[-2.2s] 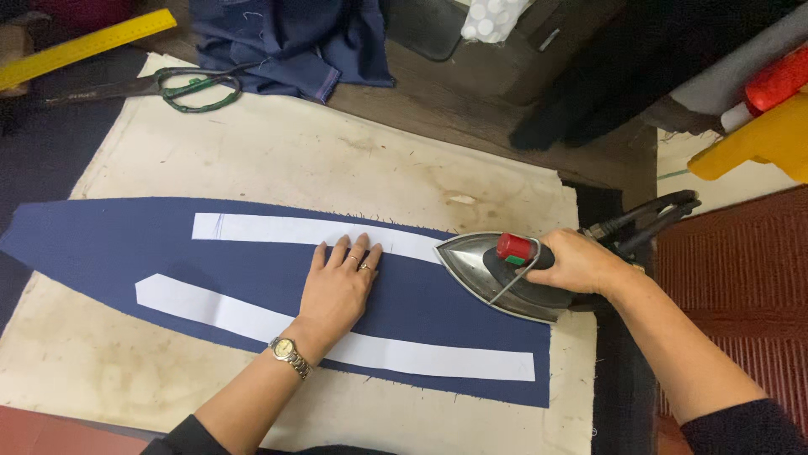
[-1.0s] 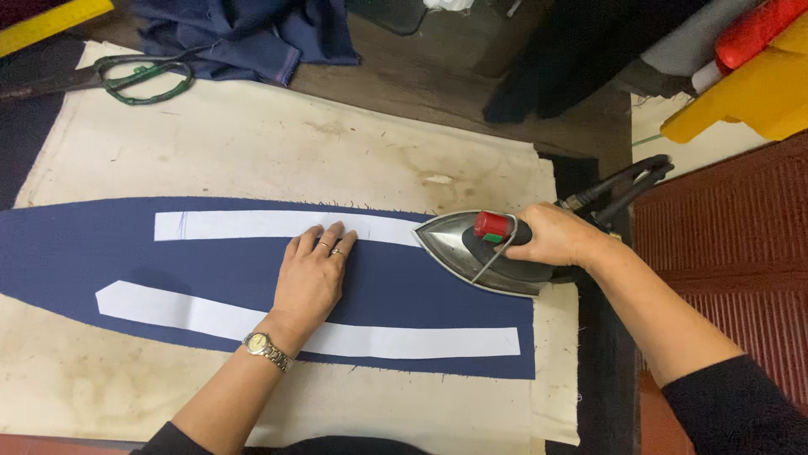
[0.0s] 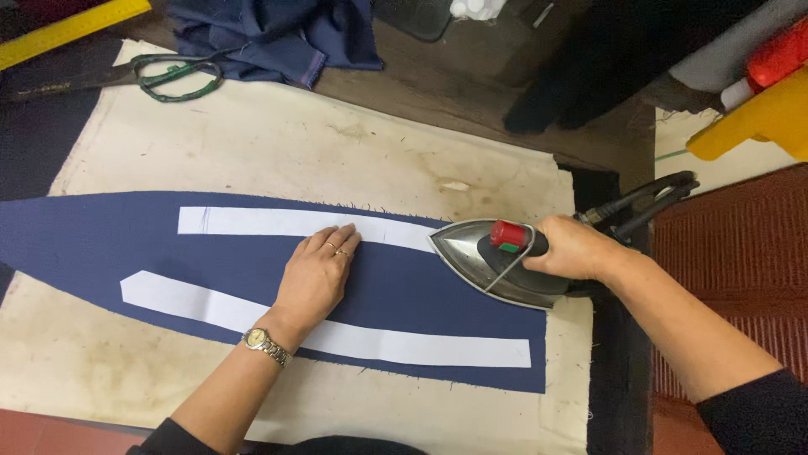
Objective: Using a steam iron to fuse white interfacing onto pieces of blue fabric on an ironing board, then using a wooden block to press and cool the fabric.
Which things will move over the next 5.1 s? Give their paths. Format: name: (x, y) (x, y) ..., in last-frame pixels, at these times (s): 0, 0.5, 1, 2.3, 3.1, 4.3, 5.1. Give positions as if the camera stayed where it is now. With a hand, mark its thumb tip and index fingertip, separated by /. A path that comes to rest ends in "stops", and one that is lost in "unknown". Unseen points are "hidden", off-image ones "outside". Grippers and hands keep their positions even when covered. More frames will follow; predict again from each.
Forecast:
left hand: (345, 257)/(357, 239) (342, 257)/(357, 238) (341, 255)/(356, 238) (342, 250)/(356, 238) (339, 253)/(353, 237) (287, 245)/(288, 224) (144, 117)/(140, 92)
right hand: (523, 258)/(539, 262) (530, 263)/(543, 266) (524, 264)/(537, 262) (529, 265)/(533, 255) (531, 264)/(538, 259) (530, 263)/(541, 257) (531, 272)/(512, 244)

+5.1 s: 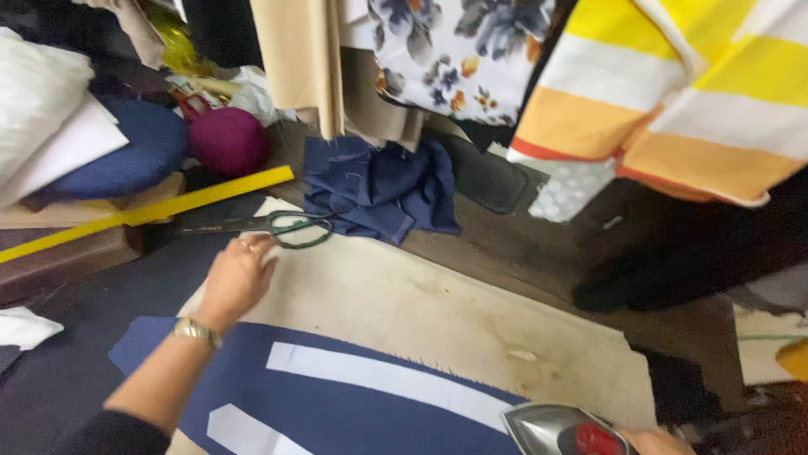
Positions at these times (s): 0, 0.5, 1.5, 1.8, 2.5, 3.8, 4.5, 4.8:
dark wooden pressing block: (66, 260) (81, 250) (454, 305) (489, 315) stops
left hand: (275, 260)/(278, 241) (114, 263)/(83, 227) (486, 321)/(518, 312) (508, 331)/(541, 319) (365, 390)/(371, 370) (341, 385)/(348, 365) stops
right hand: outside/(587, 430) outside/(612, 438) outside/(616, 451) outside/(620, 452) outside outside stops

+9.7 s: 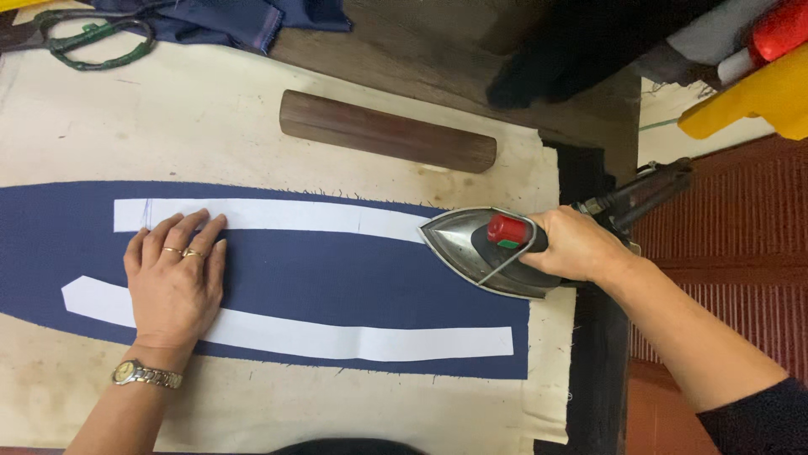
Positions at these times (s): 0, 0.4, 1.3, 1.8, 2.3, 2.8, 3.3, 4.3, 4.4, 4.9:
steam iron with red knob: (495, 250) (502, 252) (493, 247) (448, 236) (428, 230) (436, 232) (436, 232) (447, 233) (445, 230) (440, 230)
dark wooden pressing block: (388, 131) (388, 131) (388, 131) (388, 131) (388, 131) (388, 131) (380, 116) (579, 346) (565, 340) (546, 334)
left hand: (220, 241)/(222, 218) (219, 239)/(221, 217) (210, 233)/(211, 215) (208, 232)/(209, 215) (208, 234)/(208, 217) (188, 246)/(180, 221) (164, 249)/(157, 223) (489, 232)/(506, 213) (483, 227)/(502, 213) (472, 231)/(498, 214)
right hand: (523, 255)/(537, 254) (532, 259)/(544, 259) (525, 255)/(531, 253) (474, 242)/(484, 238) (456, 239)/(461, 231) (438, 138)/(446, 101) (396, 137)/(390, 98) (565, 360)/(598, 351) (550, 356)/(580, 348) (550, 334)/(583, 301)

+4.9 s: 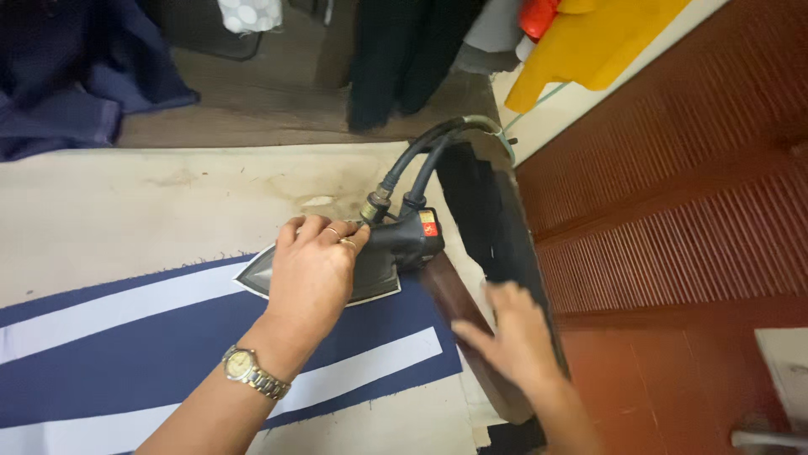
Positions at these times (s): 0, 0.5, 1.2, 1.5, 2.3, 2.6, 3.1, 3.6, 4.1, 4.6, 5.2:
left hand: (345, 255)/(366, 232) (189, 319)/(189, 299) (169, 332)/(165, 307) (160, 334)/(160, 310) stops
right hand: (456, 324)/(479, 283) (340, 266)/(334, 251) (325, 269)/(330, 247) (325, 270)/(332, 258) stops

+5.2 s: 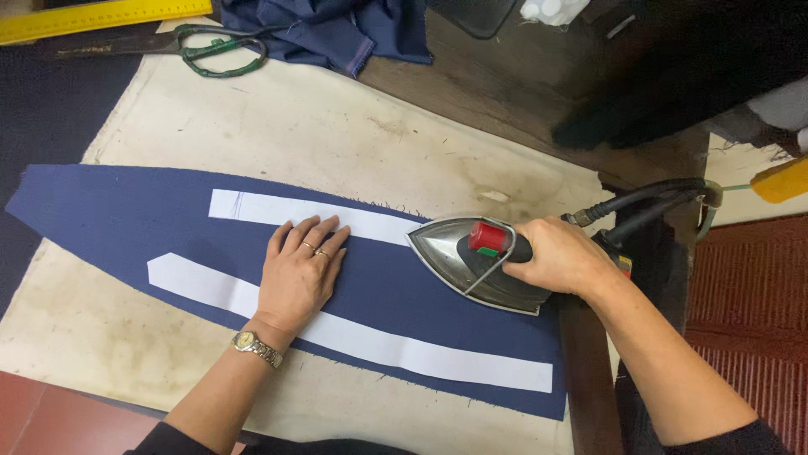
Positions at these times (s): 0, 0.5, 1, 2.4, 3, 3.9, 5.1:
left hand: (341, 249)/(347, 230) (341, 250)/(347, 230) (341, 250)/(347, 230) (342, 249)/(343, 226) (361, 252)/(369, 228) (281, 235)/(284, 213) (282, 235)/(284, 214)

